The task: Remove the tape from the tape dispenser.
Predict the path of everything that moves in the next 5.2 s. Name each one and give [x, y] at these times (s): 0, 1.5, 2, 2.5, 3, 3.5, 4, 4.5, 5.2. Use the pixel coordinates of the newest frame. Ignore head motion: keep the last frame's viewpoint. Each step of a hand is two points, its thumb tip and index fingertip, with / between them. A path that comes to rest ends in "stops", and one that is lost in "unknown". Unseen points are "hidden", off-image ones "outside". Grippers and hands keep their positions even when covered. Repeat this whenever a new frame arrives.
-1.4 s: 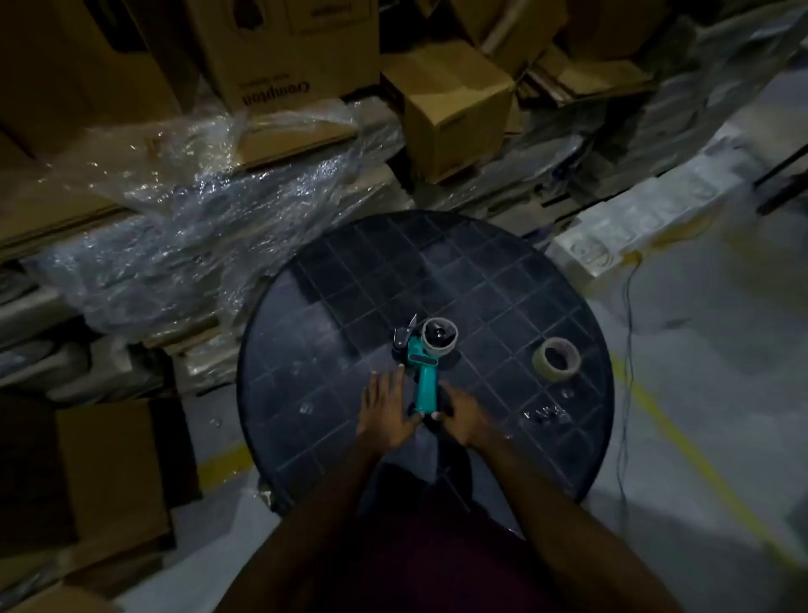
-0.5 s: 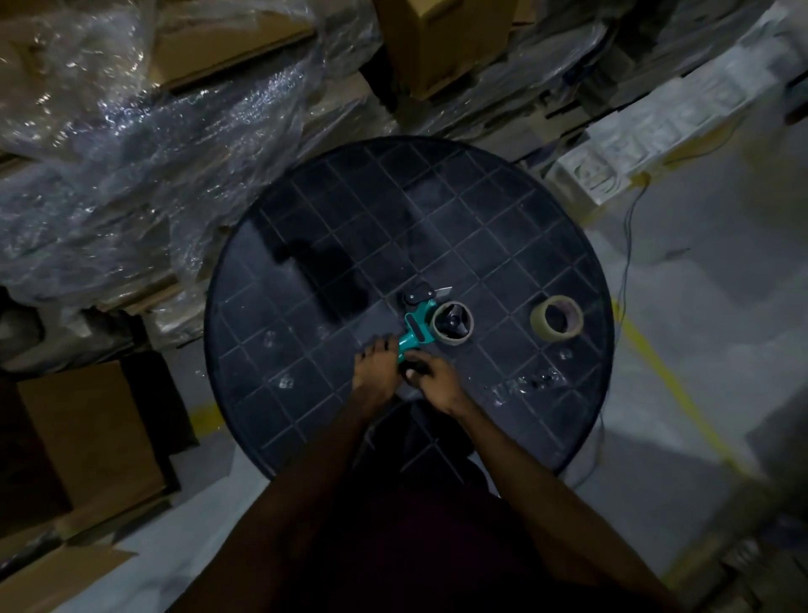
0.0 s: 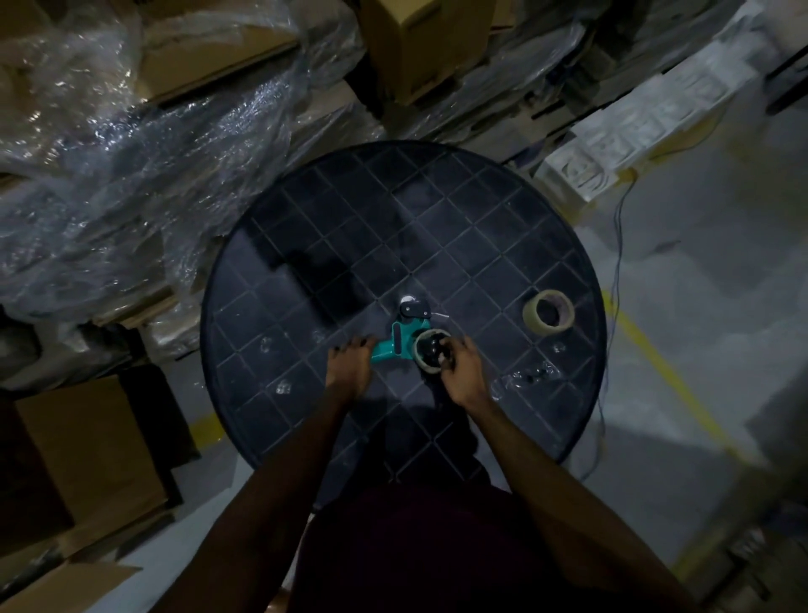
teal tape dispenser: [401, 339] [390, 346] stops
nearly empty tape roll: [433, 350] [428, 357] [429, 354] [428, 356] [428, 356] [428, 358] [427, 363] [427, 361] [425, 369]
left hand: [367, 367]/[377, 339] [419, 357]/[412, 357] [433, 349]/[409, 347] [431, 355]/[410, 348] [428, 354]/[413, 349] [422, 358]/[415, 358] [430, 363]/[417, 360] [420, 369]/[412, 356] [418, 366]/[406, 369]
right hand: [446, 363]/[444, 346] [434, 359]/[436, 353] [431, 358]/[439, 359] [430, 357]/[438, 358] [430, 356]/[440, 356] [429, 361]/[437, 363] [427, 365]/[435, 364] [430, 367]/[436, 368] [432, 371]/[436, 360]

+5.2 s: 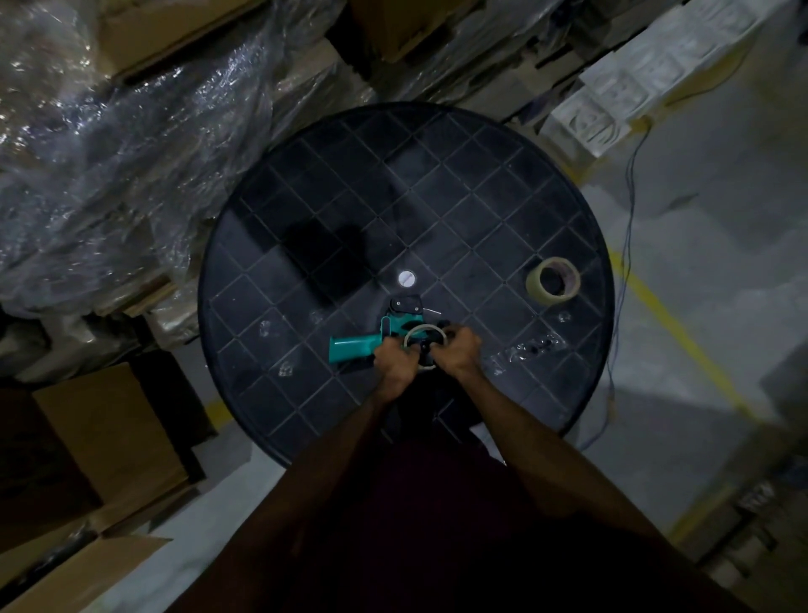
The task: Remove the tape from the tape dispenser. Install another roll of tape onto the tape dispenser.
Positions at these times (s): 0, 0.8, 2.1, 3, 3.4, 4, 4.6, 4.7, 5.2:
nearly empty tape roll: [425, 346] [406, 334] [253, 356] stops
yellowish clear tape roll: [553, 281] [553, 281] [553, 281] [553, 281] [553, 281] [553, 281] [541, 314] [527, 327] [468, 361]
left hand: [417, 344]/[407, 347] [395, 353]/[384, 333] [240, 383]/[236, 373] [360, 389]/[360, 384] [441, 383]/[438, 374] [482, 372]/[476, 358] [482, 370]/[473, 369] [485, 371]/[478, 372] [456, 382]/[452, 386]
right hand: [433, 348]/[436, 337] [413, 341]/[413, 324] [261, 364]/[258, 347] [372, 382]/[371, 369] [474, 375]/[472, 362] [532, 348]/[541, 327] [517, 354]/[528, 350] [509, 373]/[516, 362] [465, 426]/[460, 401]

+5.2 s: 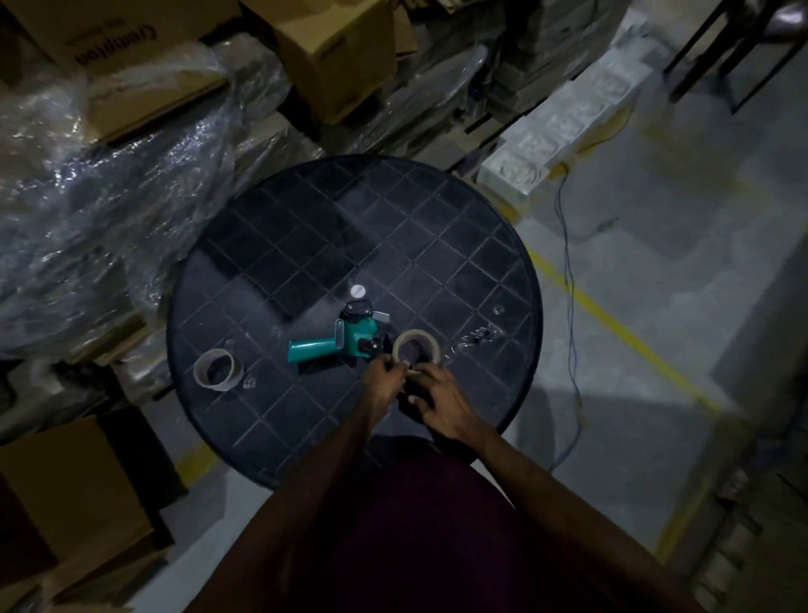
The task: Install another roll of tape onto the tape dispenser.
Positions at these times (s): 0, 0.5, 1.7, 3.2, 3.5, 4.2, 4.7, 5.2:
yellowish clear tape roll: [415, 350] [384, 365] [370, 360] [372, 343] [376, 336] [378, 338] stops
left hand: [404, 367]/[402, 374] [364, 382]/[368, 374] [356, 386]/[364, 374] [347, 339]/[349, 346] [354, 333]/[357, 341] [357, 337]/[359, 343] [359, 344]/[357, 339] [357, 346]/[354, 342]
right hand: [412, 398]/[406, 378] [399, 364]/[393, 353] [379, 357]/[375, 340] [384, 339]/[387, 339] [389, 328]/[392, 324] [389, 334]/[392, 328] stops

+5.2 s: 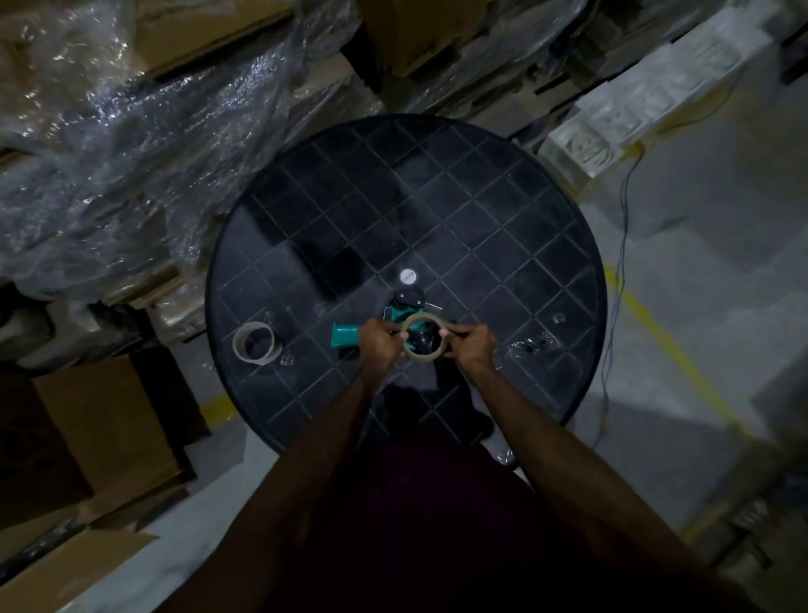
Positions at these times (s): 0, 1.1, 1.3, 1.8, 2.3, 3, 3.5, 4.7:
teal tape dispenser: [394, 319] [397, 324] [397, 324] [399, 325] [400, 324] [397, 321] [397, 322] [409, 359]
left hand: [403, 341]/[400, 335] [406, 333]/[401, 323] [401, 324]/[399, 324] [407, 319]/[405, 317] [404, 321]/[404, 317] [391, 356]/[393, 331] [399, 352]/[400, 325] [411, 392]/[407, 359]
right hand: [440, 335]/[443, 329] [440, 337]/[443, 335] [441, 338]/[443, 334] [440, 342]/[444, 339] [439, 343]/[444, 340] [440, 351]/[440, 337] [437, 348]/[440, 335] [400, 371]/[424, 342]

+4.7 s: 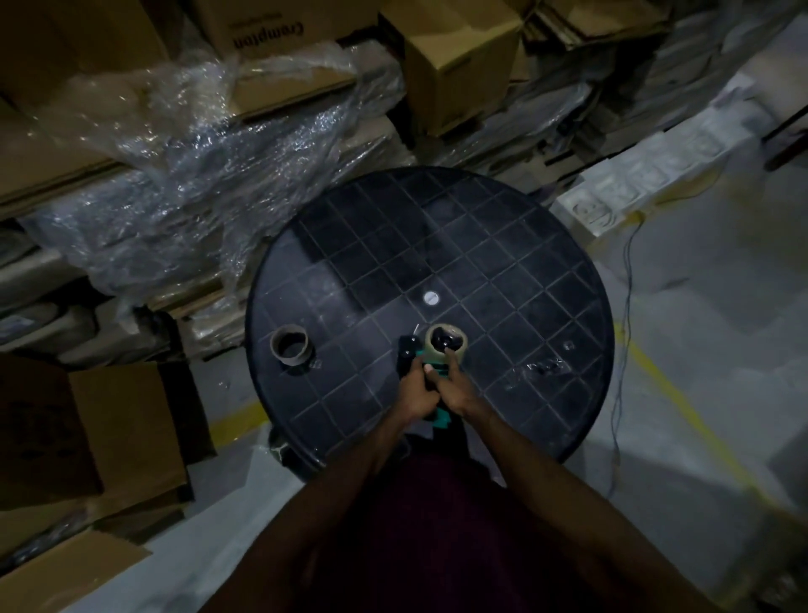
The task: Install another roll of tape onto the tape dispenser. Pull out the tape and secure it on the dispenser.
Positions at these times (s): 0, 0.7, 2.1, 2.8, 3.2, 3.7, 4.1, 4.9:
teal tape dispenser: [432, 365] [431, 383] [431, 364] stops
yellowish clear tape roll: [444, 343] [432, 348] [431, 326] [424, 320] stops
left hand: [434, 392]/[431, 363] [418, 370]/[406, 348] [414, 349]/[410, 351] [422, 347]/[400, 338] [415, 347]/[408, 348] [410, 354]/[410, 351] [419, 347]/[410, 357] [404, 347]/[397, 343]
right hand: [425, 370]/[447, 348] [450, 404]/[436, 357] [446, 385]/[445, 335] [445, 379]/[438, 332] [444, 379]/[436, 332] [443, 381]/[435, 334] stops

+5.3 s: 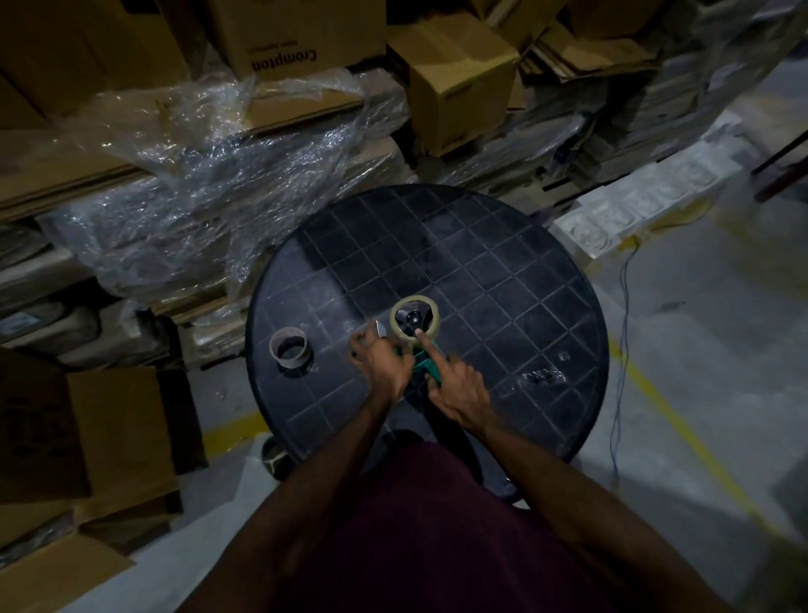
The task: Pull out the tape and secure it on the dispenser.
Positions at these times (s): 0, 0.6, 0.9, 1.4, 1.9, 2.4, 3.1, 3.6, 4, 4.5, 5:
teal tape dispenser: [422, 361] [412, 383] [413, 387] [426, 389] [435, 387] [439, 380] [437, 375] [437, 382] [439, 382] [436, 384] [426, 364]
yellowish clear tape roll: [414, 319] [404, 357] [407, 361] [422, 363] [433, 364] [443, 360] [449, 365] [450, 368] [450, 369] hidden hidden
left hand: [405, 347]/[400, 349] [403, 369]/[382, 362] [409, 372]/[388, 367] [417, 384]/[401, 375] [418, 381]/[399, 379] [420, 384]/[395, 379] [410, 367]/[402, 374] [404, 377]/[405, 376] [409, 377]/[404, 378] [396, 346]/[389, 362] [393, 369]/[398, 379]
right hand: [430, 380]/[425, 330] [401, 397]/[429, 392] [412, 399]/[437, 391] [426, 396]/[449, 386] [429, 394]/[455, 392] [434, 379]/[454, 388] [433, 381]/[452, 392] [436, 386]/[455, 394] [437, 386]/[453, 390] [436, 380]/[448, 401] [430, 397]/[431, 397]

